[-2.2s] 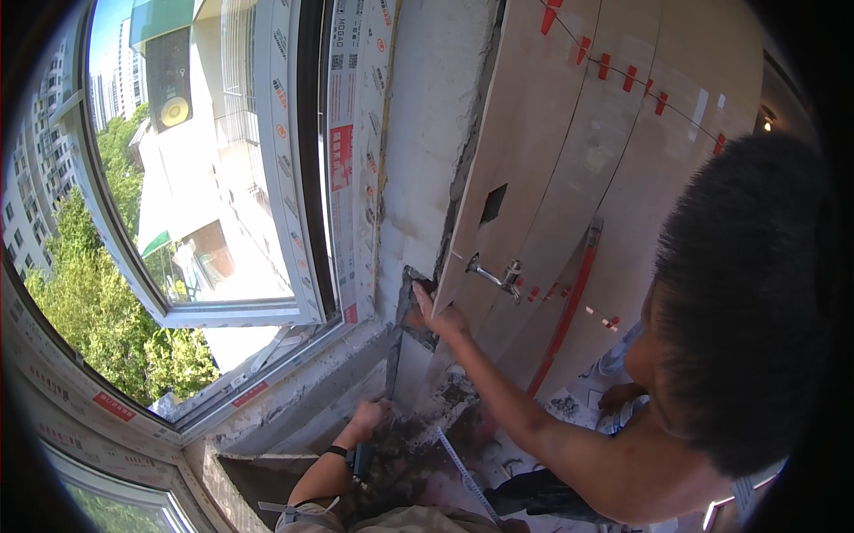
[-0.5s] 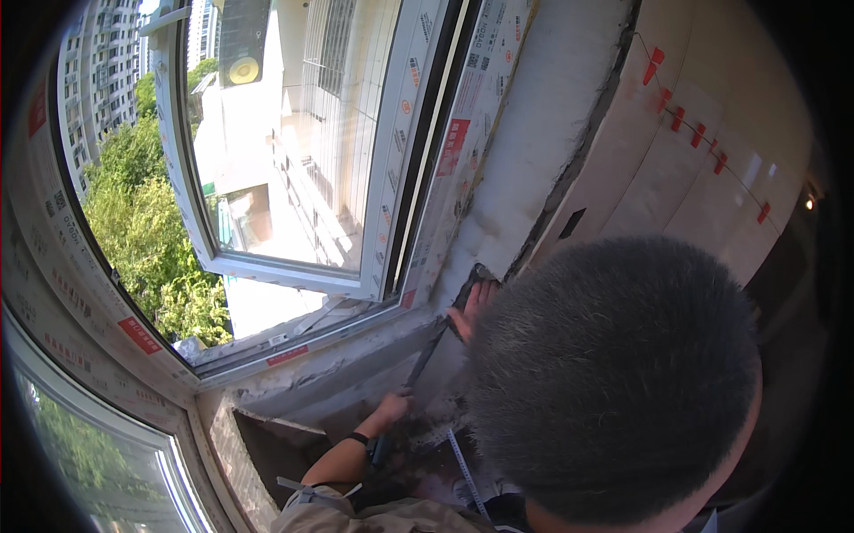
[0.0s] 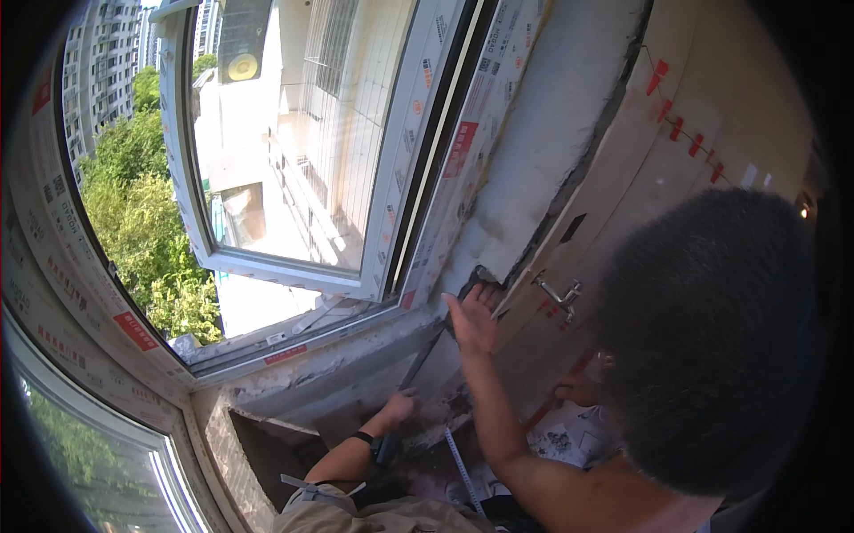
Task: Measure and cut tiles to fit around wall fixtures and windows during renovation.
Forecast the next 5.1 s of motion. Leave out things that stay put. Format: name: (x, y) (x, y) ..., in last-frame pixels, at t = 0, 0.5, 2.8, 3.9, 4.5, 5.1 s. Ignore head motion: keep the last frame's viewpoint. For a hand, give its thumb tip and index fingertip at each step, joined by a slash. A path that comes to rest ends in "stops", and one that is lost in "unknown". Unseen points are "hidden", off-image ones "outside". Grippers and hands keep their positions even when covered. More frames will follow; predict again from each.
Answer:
white measuring strip: (464, 474) (468, 475) (463, 485) (460, 506) (481, 466) (484, 440)
left hand: (421, 397)/(423, 391) (422, 399)/(424, 393) (412, 420)/(416, 420) (423, 430)/(425, 429) (415, 431)/(415, 429) (389, 432)/(391, 430)
right hand: (444, 296)/(483, 283) (446, 304)/(486, 283) (461, 489)/(467, 481) outside (495, 513)/(491, 518) (503, 477)/(502, 483)

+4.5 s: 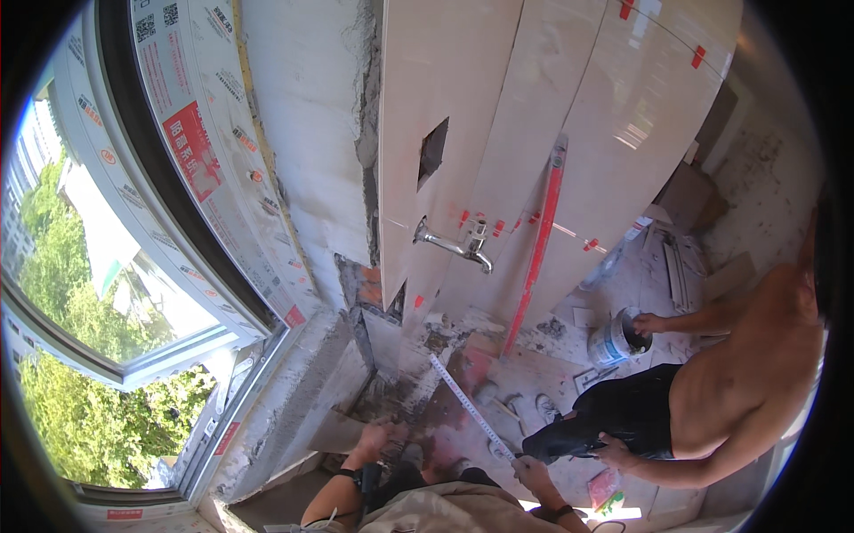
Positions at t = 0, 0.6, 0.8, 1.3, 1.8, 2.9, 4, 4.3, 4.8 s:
white measuring strip: (478, 418) (466, 395) (471, 395) (489, 399) (488, 388) (504, 385) (502, 352) stops
left hand: (393, 421)/(394, 415) (371, 432)/(373, 426) (375, 436)/(379, 430) (391, 427)/(393, 424) (406, 440)/(406, 429) (386, 435)/(389, 434) (384, 447)/(385, 438) (376, 449)/(376, 440) (374, 439)/(377, 434)
right hand: (515, 460)/(515, 464) (503, 426)/(506, 429) (505, 424)/(508, 427) (505, 410)/(509, 412) (509, 398)/(512, 399) (517, 392)/(521, 392) (508, 355)/(513, 352) stops

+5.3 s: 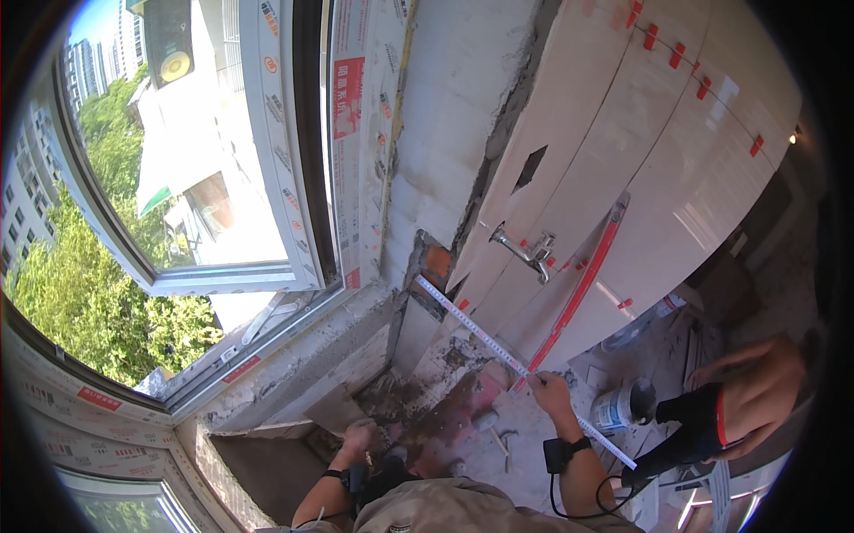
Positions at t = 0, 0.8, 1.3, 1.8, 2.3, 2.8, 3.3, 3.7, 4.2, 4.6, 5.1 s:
white measuring strip: (526, 373) (524, 373) (523, 372) (527, 369) (532, 370) (527, 372) (515, 381) (520, 378) (518, 380) (530, 366) (546, 358)
left hand: (375, 422)/(378, 421) (375, 422)/(377, 419) (375, 421)/(378, 417) (375, 420)/(379, 418) (377, 419)/(380, 418) (376, 417)/(379, 417) (369, 418)/(373, 416) (374, 417)/(377, 417) (391, 419)/(393, 422) (407, 419)/(412, 419) (374, 422)/(380, 423)
right hand: (532, 374)/(536, 377) (530, 373)/(534, 376) (529, 374)/(533, 377) (536, 373)/(538, 375) (539, 371)/(543, 375) (533, 376)/(537, 377) (520, 385)/(524, 386) (527, 381)/(529, 383) (528, 381)/(531, 382) (546, 366)/(550, 369) (556, 358)/(560, 361)

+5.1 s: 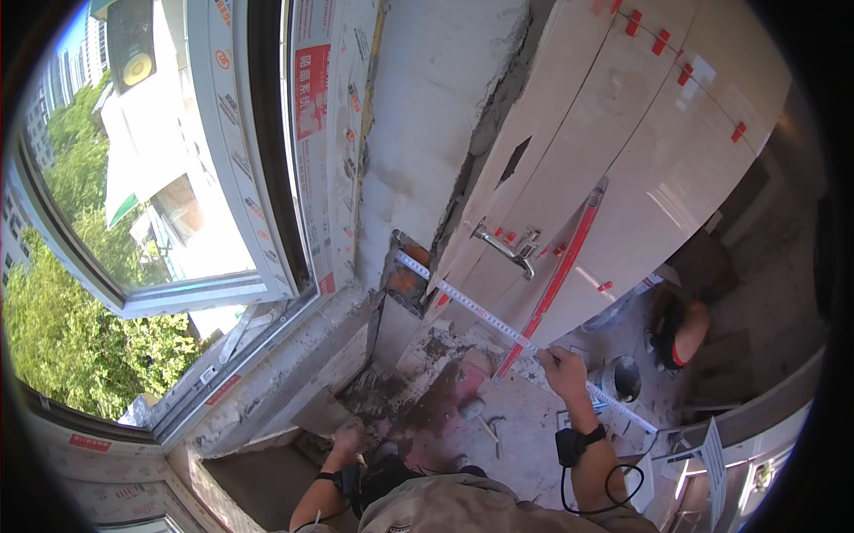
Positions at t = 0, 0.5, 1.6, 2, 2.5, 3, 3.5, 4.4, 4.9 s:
white measuring strip: (531, 348) (528, 361) (535, 435) stops
claw hammer: (490, 429) (490, 429) (490, 429) (489, 435) (504, 434) (559, 469) (539, 435) (458, 405) (427, 411)
small metal chisel: hidden hidden hidden hidden (422, 427) (358, 464) (410, 462) (393, 316) (389, 318)
left hand: (363, 424)/(370, 425) (377, 427)/(381, 424) (479, 467)/(472, 470) (465, 461)/(468, 464) (441, 456)/(446, 460) (363, 470)/(356, 470) (413, 459)/(413, 462) (401, 318)/(409, 321) (396, 304)/(402, 311)
right hand: (544, 351)/(548, 354) (543, 364)/(546, 366) (533, 446)/(533, 449) (492, 444)/(497, 443) (506, 441)/(510, 439) (566, 475)/(568, 472) (541, 444)/(543, 444) (465, 420)/(465, 405) (432, 414)/(435, 399)

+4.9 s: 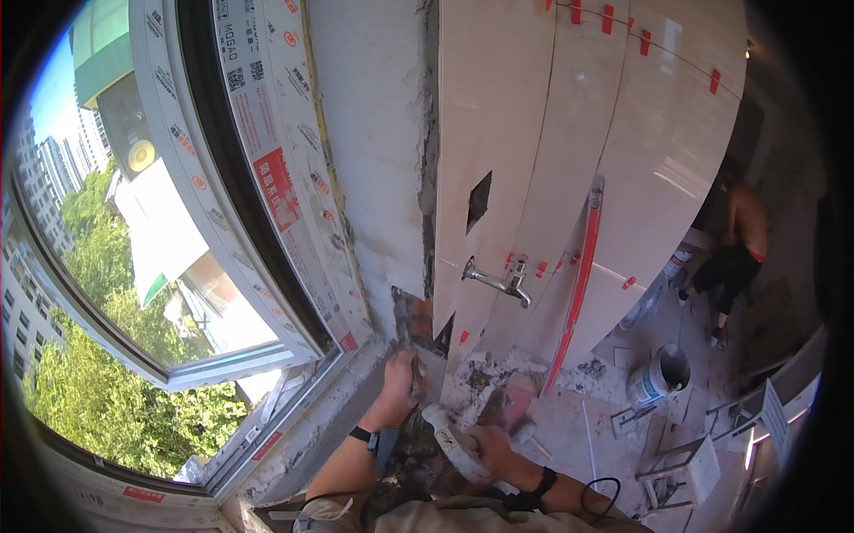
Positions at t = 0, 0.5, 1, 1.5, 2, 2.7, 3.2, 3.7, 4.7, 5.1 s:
claw hammer: (456, 444) (431, 436) (443, 470) (474, 460) (439, 427) (467, 446) (494, 473) (479, 444) (436, 426) (436, 415)
left hand: (412, 349)/(420, 355) (410, 341)/(417, 348) (416, 334)/(420, 342) (419, 332)/(428, 335) (416, 336)/(419, 343) (417, 347)/(425, 356) (427, 338)/(434, 344) (421, 341)/(429, 348) (414, 335)/(422, 347) (404, 321)/(409, 330)
right hand: (460, 446)/(461, 432) (444, 445)/(451, 433) (447, 459)/(449, 441) (455, 442)/(460, 429) (451, 439)/(456, 429) (464, 456)/(468, 444) (468, 452)/(470, 441) (467, 446)/(469, 437) (453, 455)/(457, 447) (448, 440)/(454, 426)

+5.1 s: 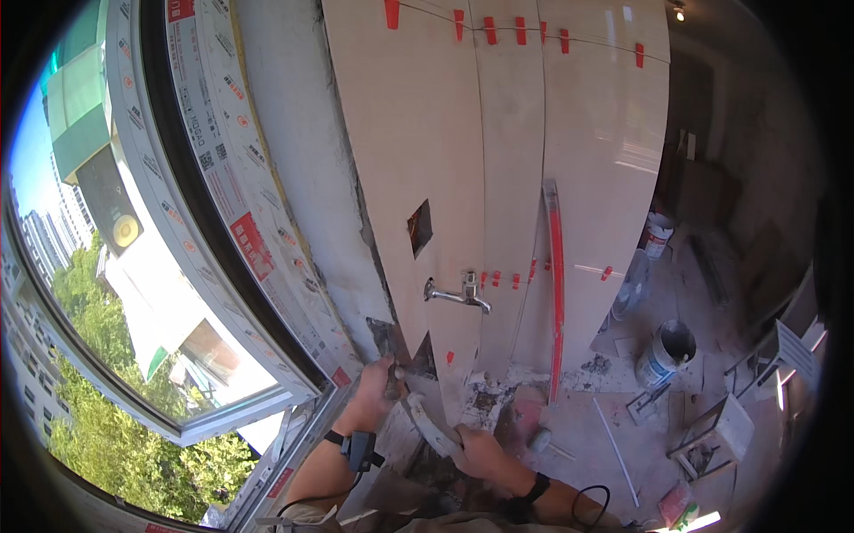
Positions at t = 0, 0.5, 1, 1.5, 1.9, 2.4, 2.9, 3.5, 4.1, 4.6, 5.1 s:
claw hammer: (435, 432) (466, 481) (442, 471) (416, 492) (424, 463) (406, 486) (401, 447) (401, 448) (415, 469) (387, 483) (402, 445)
right hand: (449, 452)/(452, 438) (456, 465)/(458, 454) (449, 466)/(456, 454) (428, 467)/(440, 453) (432, 464)/(442, 450) (420, 481)/(432, 459) (432, 449)/(443, 437) (434, 447)/(446, 436) (433, 471)/(446, 453) (416, 475)/(425, 458) (430, 451)/(445, 439)

